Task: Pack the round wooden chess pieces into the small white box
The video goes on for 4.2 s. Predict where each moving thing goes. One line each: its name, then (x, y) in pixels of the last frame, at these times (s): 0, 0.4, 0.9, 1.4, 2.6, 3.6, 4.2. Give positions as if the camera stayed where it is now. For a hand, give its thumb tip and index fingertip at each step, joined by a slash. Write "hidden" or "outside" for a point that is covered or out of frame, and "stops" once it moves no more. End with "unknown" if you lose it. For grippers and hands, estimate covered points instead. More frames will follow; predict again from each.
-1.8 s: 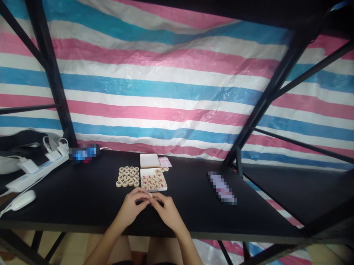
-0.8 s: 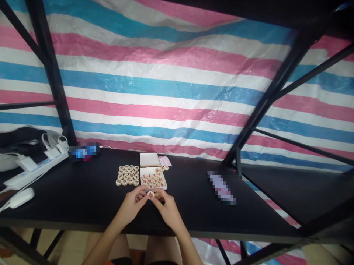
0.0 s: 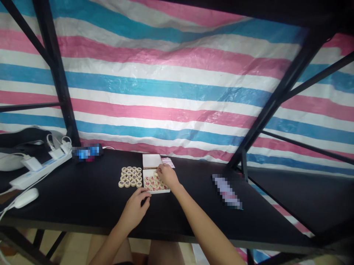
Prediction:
round wooden chess piece, red character: (166, 171) (166, 171) (166, 171) (166, 171) (155, 196) (153, 198) (153, 197)

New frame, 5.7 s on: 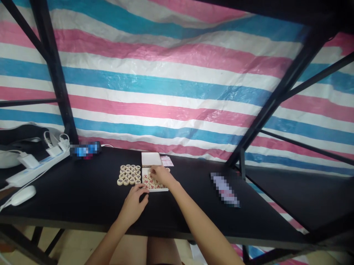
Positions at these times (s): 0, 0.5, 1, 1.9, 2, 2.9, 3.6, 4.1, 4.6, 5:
round wooden chess piece, red character: (168, 169) (168, 169) (164, 177) (154, 194) (154, 195) (153, 197) (154, 195) (152, 194) stops
left hand: (146, 195)/(150, 194) (146, 195)/(150, 194) (146, 195)/(150, 194) (152, 196)/(154, 200) (152, 196)/(155, 200) (151, 194)/(152, 196) (151, 195)/(152, 195) (151, 198)/(152, 192) (151, 199)/(153, 192) (147, 196)/(151, 187)
right hand: (152, 173)/(151, 173) (152, 172)/(150, 174) (161, 170)/(157, 169) (152, 198)/(151, 194) (151, 199)/(151, 194) (154, 199)/(152, 197) (154, 197)/(152, 196) (154, 197)/(152, 194) (154, 199)/(152, 197) (154, 194)/(152, 192)

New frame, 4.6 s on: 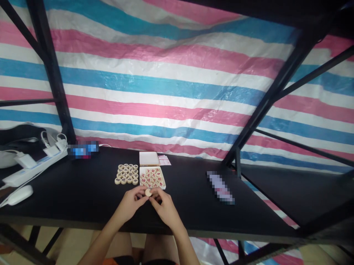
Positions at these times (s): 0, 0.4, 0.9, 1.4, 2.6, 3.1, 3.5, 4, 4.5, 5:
round wooden chess piece, red character: (148, 192) (148, 191) (143, 168) stops
round wooden chess piece, black character: (135, 181) (135, 181) (135, 181) (135, 181) (135, 181) (134, 179) (134, 177) (148, 198) (146, 192) (147, 193)
left hand: (148, 197)/(150, 190) (144, 195)/(148, 185) (143, 194)/(148, 189) (143, 193)/(148, 189) (143, 193)/(148, 188) (135, 189)/(138, 193) (135, 189)/(135, 195) (145, 194)/(148, 197) (144, 190)/(147, 188) (146, 193)/(149, 191)
right hand: (151, 197)/(149, 195) (151, 193)/(149, 191) (147, 170)/(143, 170) (145, 171)/(145, 173) (143, 170)/(142, 171) (134, 182)/(133, 181) (134, 181)/(132, 177) (147, 200)/(145, 197) (146, 199)/(145, 190) (149, 194)/(146, 189)

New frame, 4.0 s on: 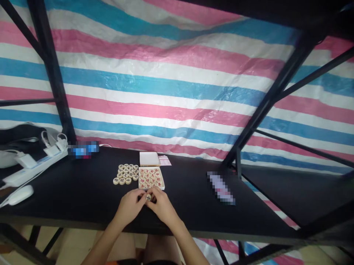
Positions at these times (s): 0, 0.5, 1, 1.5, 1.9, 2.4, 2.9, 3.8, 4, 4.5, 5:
round wooden chess piece, black character: (148, 197) (146, 192) (147, 192) (148, 190) (148, 192) (149, 193) (148, 193) stops
left hand: (145, 193)/(148, 197) (144, 190)/(147, 188) (146, 193)/(149, 190) (144, 192)/(147, 190) (147, 195)/(148, 192) (147, 192)/(148, 191) (147, 195)/(149, 190) (146, 192)/(148, 190) (147, 194)/(149, 192) (146, 194)/(151, 195) (145, 192)/(147, 190)
right hand: (147, 199)/(145, 197) (146, 199)/(145, 190) (149, 193)/(146, 189) (150, 194)/(148, 193) (149, 196)/(149, 193) (151, 195)/(148, 195) (150, 194)/(147, 189) (151, 195)/(149, 196) (149, 196)/(149, 199) (150, 193)/(150, 190) (151, 193)/(149, 190)

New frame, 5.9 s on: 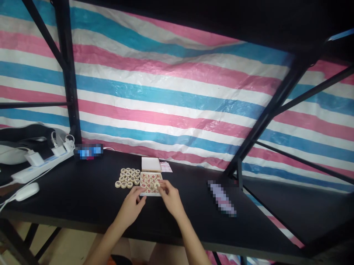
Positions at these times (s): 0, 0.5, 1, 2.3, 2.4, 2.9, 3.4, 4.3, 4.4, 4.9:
round wooden chess piece, black character: (158, 185) (160, 172) hidden (159, 175) stops
round wooden chess piece, black character: (130, 185) (130, 185) (130, 185) (151, 200) (150, 197) (150, 198) (150, 196) (151, 197) (151, 197) (152, 200)
left hand: (144, 196)/(148, 191) (144, 197)/(149, 192) (135, 191)/(136, 188) (149, 200)/(150, 202) (148, 198)/(149, 201) (148, 199)/(150, 197) (149, 199)/(149, 192) (150, 200)/(150, 201) stops
right hand: (159, 186)/(157, 183) (160, 173)/(158, 173) (151, 175)/(148, 174) (149, 203)/(151, 199) (151, 201)/(151, 197) (152, 202)/(152, 202) (151, 203)/(150, 195) (152, 200)/(152, 196) (153, 201)/(151, 196) (153, 203)/(151, 199)

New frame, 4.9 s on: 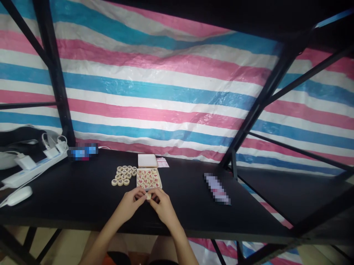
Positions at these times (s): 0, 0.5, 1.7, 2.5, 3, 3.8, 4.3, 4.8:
round wooden chess piece, black character: (148, 196) (146, 195) (148, 182) (151, 169) stops
round wooden chess piece, black character: (126, 182) (126, 182) (126, 182) (126, 182) (126, 182) (125, 180) (151, 195) (149, 198)
left hand: (147, 195)/(148, 196) (144, 198)/(147, 193) (142, 194)/(144, 185) (143, 195)/(147, 192) (143, 195)/(147, 192) (128, 186)/(130, 187) (140, 194)/(142, 197) (144, 201)/(147, 201)
right hand: (150, 199)/(147, 195) (148, 198)/(146, 193) (153, 189)/(146, 181) (152, 171)/(150, 171) (151, 172)/(150, 172) (127, 184)/(128, 181) (150, 200)/(150, 198) (147, 203)/(147, 199)

